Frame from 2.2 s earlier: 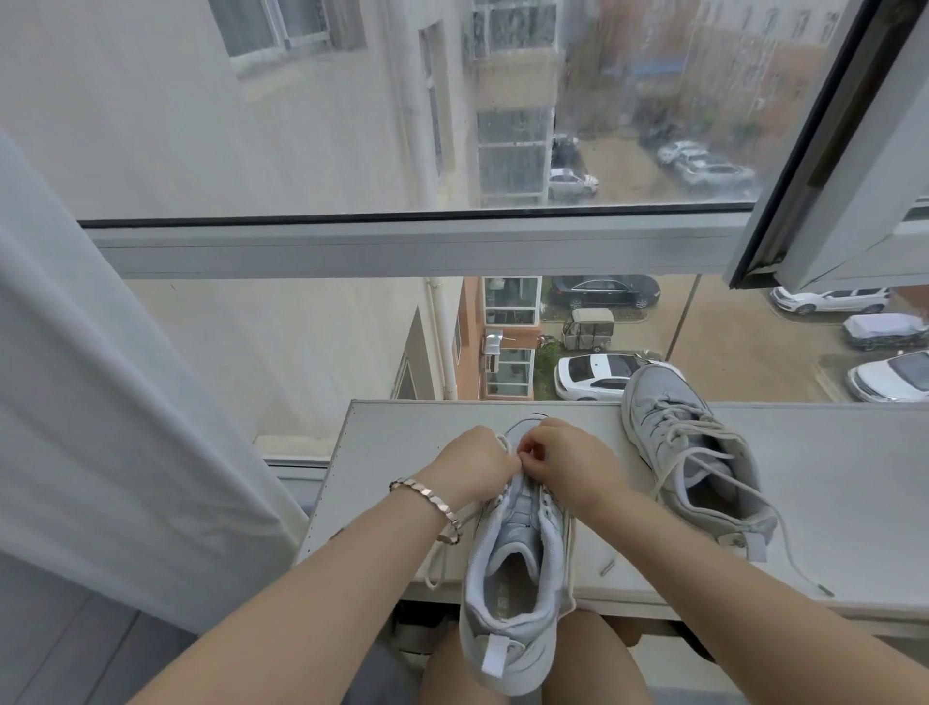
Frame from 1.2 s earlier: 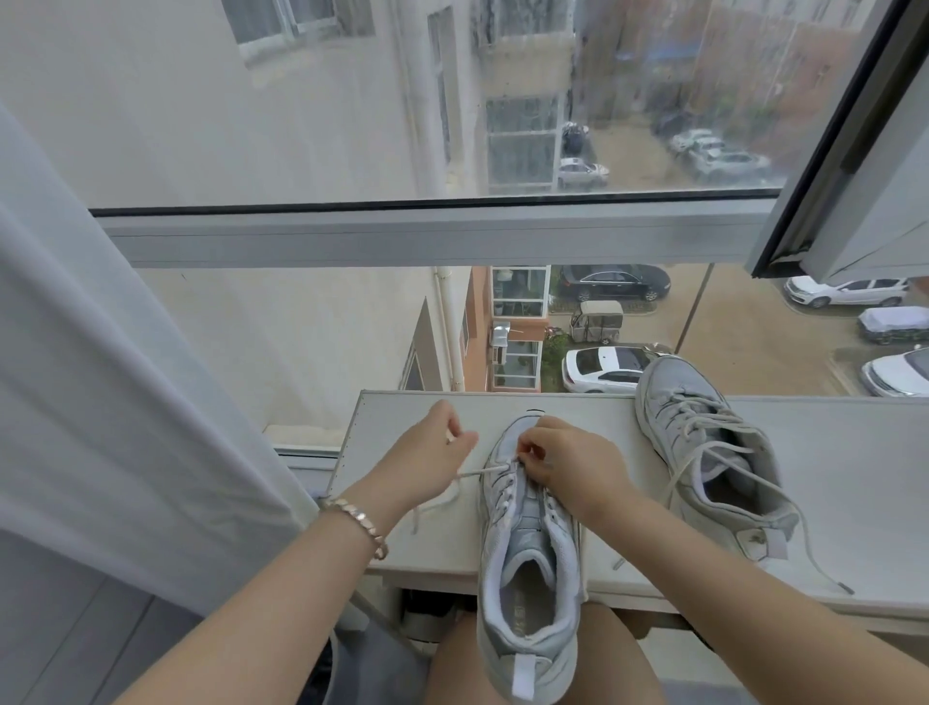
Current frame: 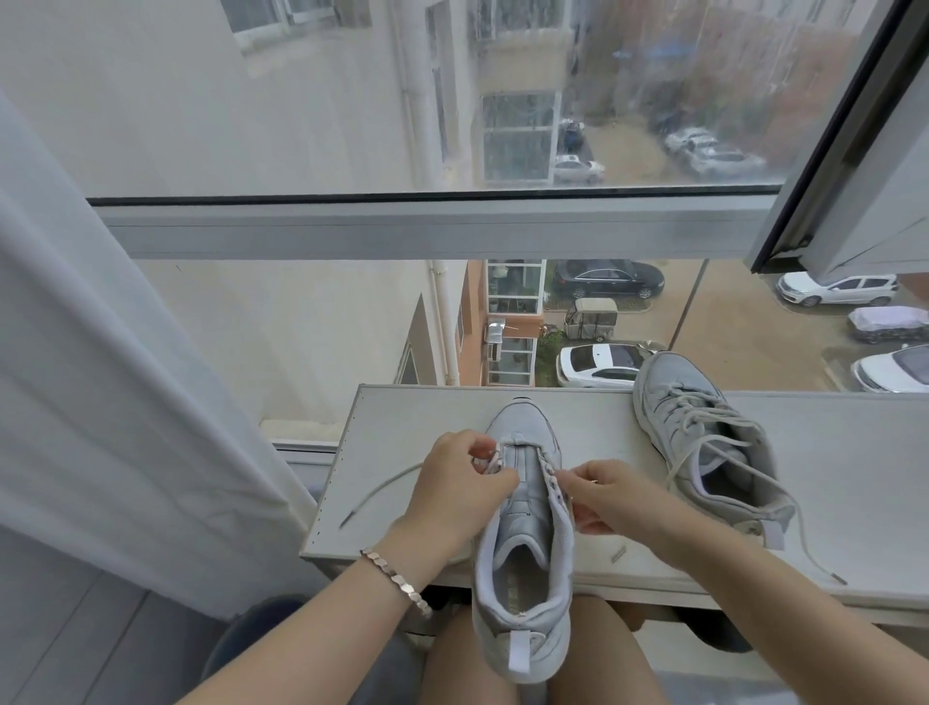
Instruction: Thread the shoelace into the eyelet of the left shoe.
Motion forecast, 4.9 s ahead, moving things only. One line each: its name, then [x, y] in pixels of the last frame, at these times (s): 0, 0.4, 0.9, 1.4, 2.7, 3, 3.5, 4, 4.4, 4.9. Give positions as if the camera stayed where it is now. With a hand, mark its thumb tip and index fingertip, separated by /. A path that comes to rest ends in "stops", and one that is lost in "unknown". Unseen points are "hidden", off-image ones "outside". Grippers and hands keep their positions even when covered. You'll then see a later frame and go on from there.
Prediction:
light grey sneaker: [523, 538] [525, 538] [522, 541] [522, 541] [512, 554] stops
off-white shoelace: [523, 448] [582, 450] [581, 409] [516, 357] [518, 412] [516, 412] [511, 419] [499, 425] [504, 423] [507, 424]
left hand: [508, 466]/[500, 439] [507, 461]/[508, 435] [545, 402]/[538, 388] [423, 348]/[421, 373] [491, 472]/[496, 460] [492, 468]/[493, 457] [494, 461]/[493, 455] [496, 464]/[495, 458] stops
right hand: [546, 468]/[554, 503] [561, 367]/[555, 406] [579, 315]/[547, 316] [626, 334]/[598, 334] [509, 431]/[505, 432] [496, 438]/[503, 431] [488, 447]/[490, 440] [490, 448]/[509, 456] [495, 443]/[509, 458] [498, 446]/[514, 458]

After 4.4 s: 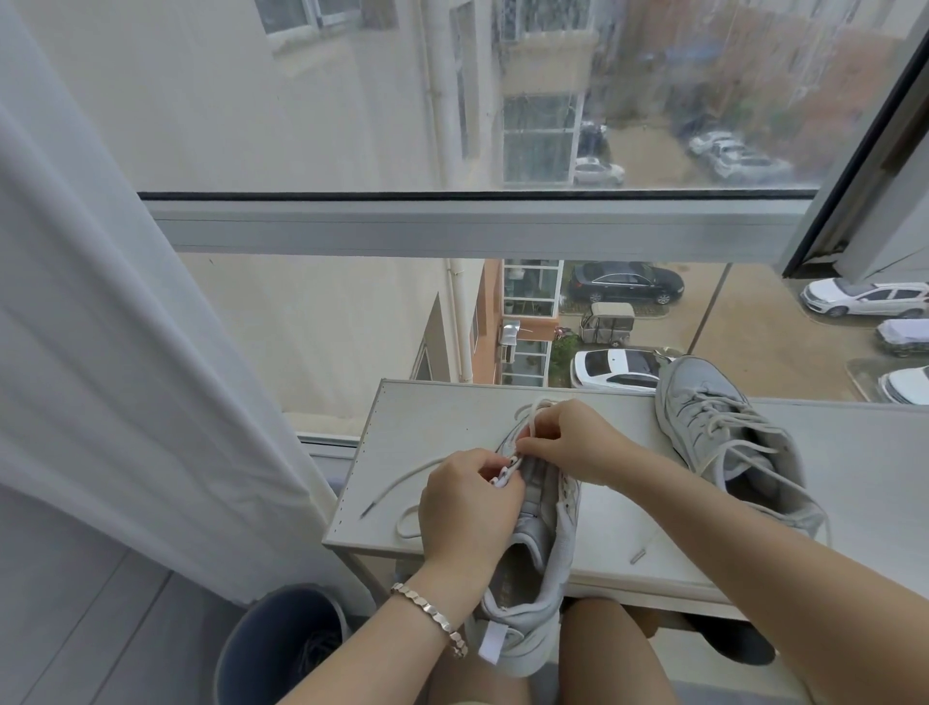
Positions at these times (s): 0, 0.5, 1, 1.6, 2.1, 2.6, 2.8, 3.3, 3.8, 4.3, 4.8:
light grey sneaker: [531, 544] [532, 543] [531, 544] [529, 545] [530, 553] [531, 551] [537, 549] [552, 538] [548, 538] [544, 524] [543, 517]
off-white shoelace: [525, 422] [529, 423] [522, 426] [537, 430] [508, 459] [536, 447] [513, 447] [563, 443] [516, 463] [583, 449] [558, 415]
left hand: [515, 463]/[517, 459] [516, 464]/[518, 462] [515, 465]/[515, 457] [523, 466]/[511, 461] [522, 478]/[513, 492] [515, 484]/[514, 497] [512, 475]/[506, 500] [515, 473]/[516, 479] [513, 468]/[517, 477] [555, 431]/[549, 418] [540, 408]/[536, 411]
right hand: [516, 441]/[530, 457] [519, 444]/[535, 457] [522, 440]/[508, 444] [536, 452]/[529, 429] [516, 468]/[499, 467] [512, 458]/[508, 466] [493, 419]/[481, 426] [579, 399]/[576, 407] [503, 468]/[514, 485] [588, 426]/[609, 434] [567, 420]/[564, 429]

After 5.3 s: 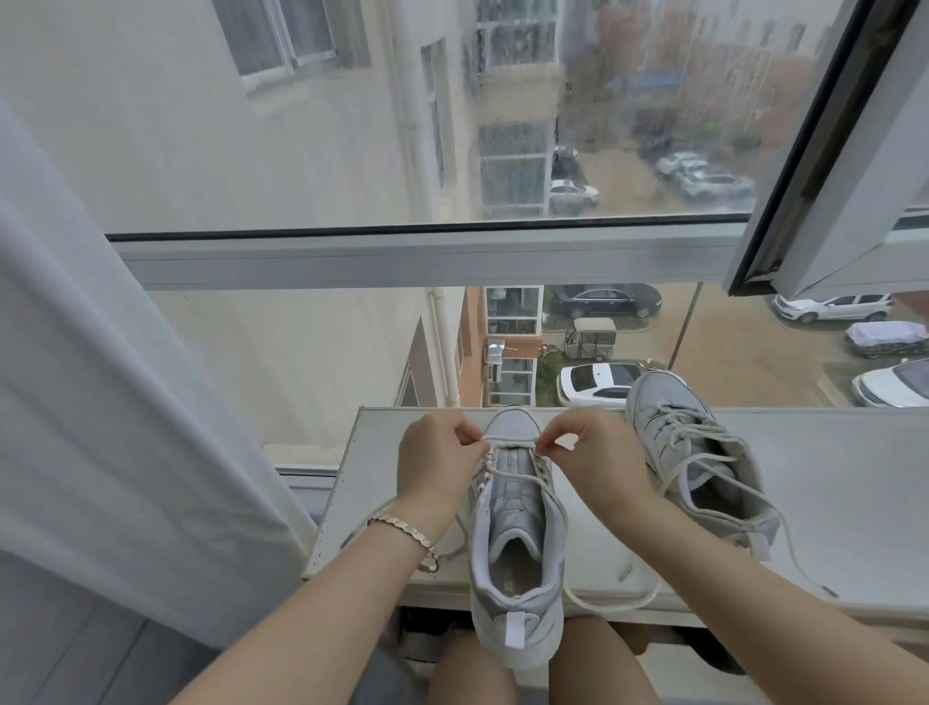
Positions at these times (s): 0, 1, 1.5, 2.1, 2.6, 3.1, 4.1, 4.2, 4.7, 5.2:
light grey sneaker: [515, 538] [517, 536] [517, 536] [516, 534] [520, 536] [520, 536] [541, 555] [545, 555] [538, 544] [515, 496]
off-white shoelace: [511, 445] [482, 474] [482, 474] [483, 458] [594, 427] [540, 389] [595, 446] [598, 443] [584, 477] [590, 467]
left hand: [487, 438]/[487, 440] [494, 484]/[474, 509] [428, 489]/[437, 514] [454, 460]/[467, 479] [545, 415]/[568, 405] [442, 385]/[453, 403] [590, 459]/[584, 449] [582, 454]/[592, 489] [566, 485]/[534, 474] [542, 503]/[536, 473]
right hand: [539, 439]/[532, 441] [487, 459]/[475, 492] [520, 469]/[544, 475] [526, 469]/[539, 474] [557, 394]/[559, 421] [653, 384]/[665, 421] [614, 407]/[592, 402] [621, 401]/[598, 394] [593, 434]/[584, 446] [547, 484]/[557, 481]

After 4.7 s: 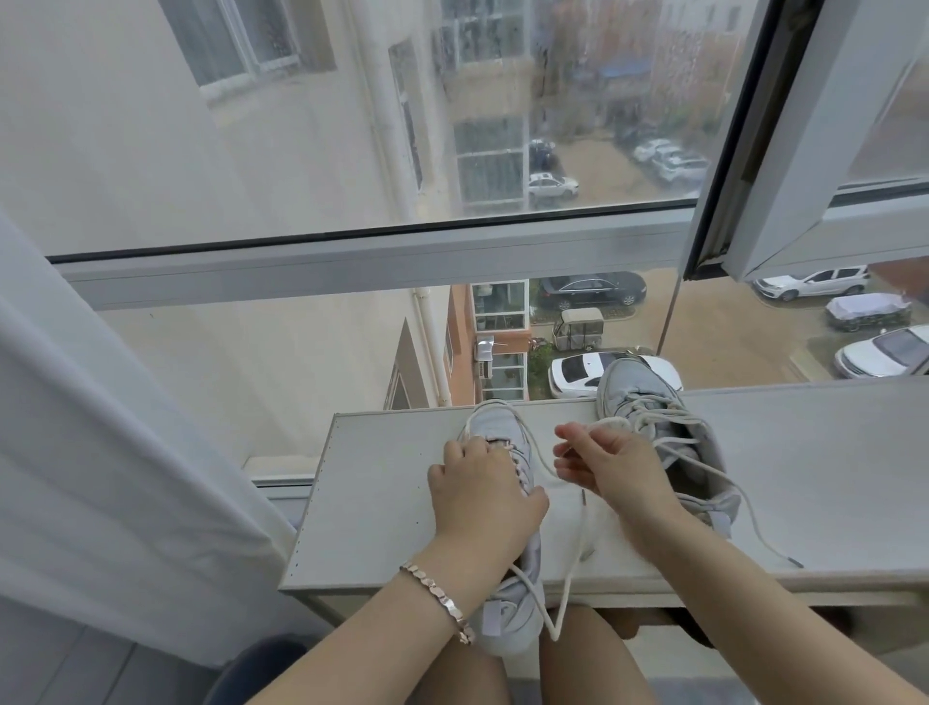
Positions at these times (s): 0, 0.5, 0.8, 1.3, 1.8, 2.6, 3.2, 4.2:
light grey sneaker: [508, 538] [484, 492] [486, 488] [483, 491] [481, 492] [480, 494] [478, 493] [466, 497]
off-white shoelace: [552, 468] [558, 458] [556, 465] [558, 466] [550, 462] [552, 470] [543, 469] [487, 473]
left hand: [535, 478]/[505, 468] [513, 496]/[506, 468] [506, 491]/[508, 468] [504, 494]/[505, 470] [503, 495]/[504, 474] [507, 491]/[506, 473] [507, 493]/[505, 476] [502, 491]/[497, 497]
right hand: [559, 425]/[551, 438] [517, 477]/[526, 474] [511, 484]/[514, 480] [520, 486]/[520, 474] [521, 477]/[516, 477] [517, 484]/[505, 472] [525, 496]/[544, 479] [474, 485]/[478, 482]

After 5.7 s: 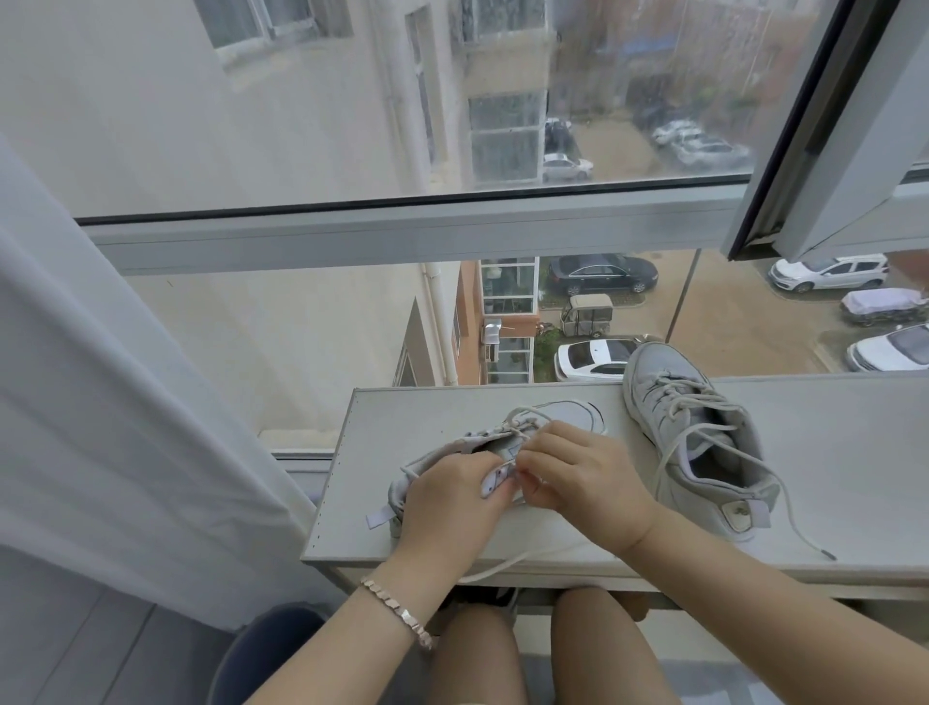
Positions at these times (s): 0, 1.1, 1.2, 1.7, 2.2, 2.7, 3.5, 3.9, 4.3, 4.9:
light grey sneaker: [496, 471] [511, 455] [509, 461] [484, 472] [495, 469] [491, 476] [490, 471] [498, 469] [501, 470] [519, 492]
off-white shoelace: [528, 424] [568, 449] [560, 448] [538, 427] [563, 427] [521, 436] [526, 461] [529, 441] [569, 447] [551, 404]
left hand: [518, 464]/[503, 483] [529, 439]/[510, 464] [524, 443]/[505, 470] [492, 453]/[473, 486] [503, 450]/[486, 484] [519, 460]/[503, 492] [507, 432]/[489, 462] [517, 442]/[503, 473] [502, 439]/[497, 464] [509, 380]/[541, 380]
right hand: [525, 461]/[527, 467] [563, 439]/[575, 455] [557, 424]/[574, 460] [556, 413]/[556, 453] [598, 377]/[594, 373] [503, 440]/[522, 472] [536, 420]/[552, 442] [525, 426]/[542, 452] [577, 445]/[591, 479] [571, 399]/[580, 449]

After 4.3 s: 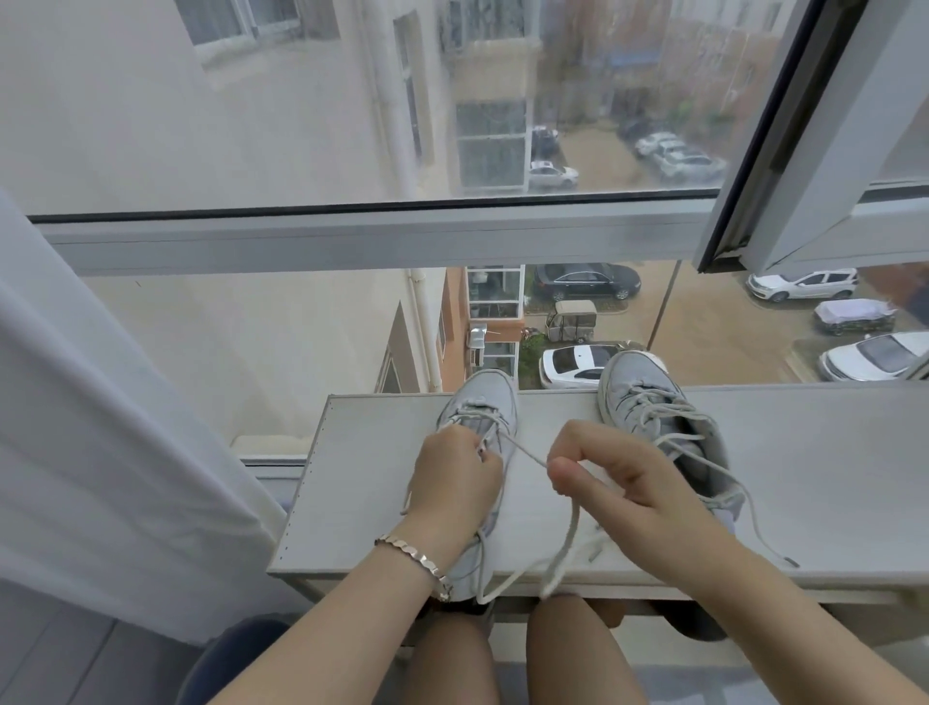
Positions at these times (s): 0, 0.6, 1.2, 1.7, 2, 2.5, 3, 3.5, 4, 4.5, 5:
light grey sneaker: [473, 480] [488, 503] [489, 489] [493, 510] [499, 520] [497, 524] stops
off-white shoelace: [537, 459] [523, 414] [552, 432] [568, 449] [559, 434] [568, 451] [541, 443] [531, 439] [546, 457] [537, 455] [483, 439]
left hand: [477, 447]/[470, 473] [483, 389]/[515, 389] [492, 488]/[456, 417] [453, 480]/[468, 478] [476, 522]/[481, 494] [472, 515]/[481, 485] [475, 509]/[482, 486] [477, 508]/[485, 488] [466, 443]/[487, 459] [485, 450]/[495, 456] [448, 407]/[459, 423]
right hand: [545, 457]/[558, 491] [542, 410]/[550, 460] [611, 381]/[627, 394] [615, 370]/[561, 411] [589, 370]/[551, 414] [536, 454]/[532, 447] [514, 457]/[529, 476] [508, 452]/[520, 465] [514, 468]/[514, 456] [507, 464]/[505, 467] [518, 471]/[534, 445]

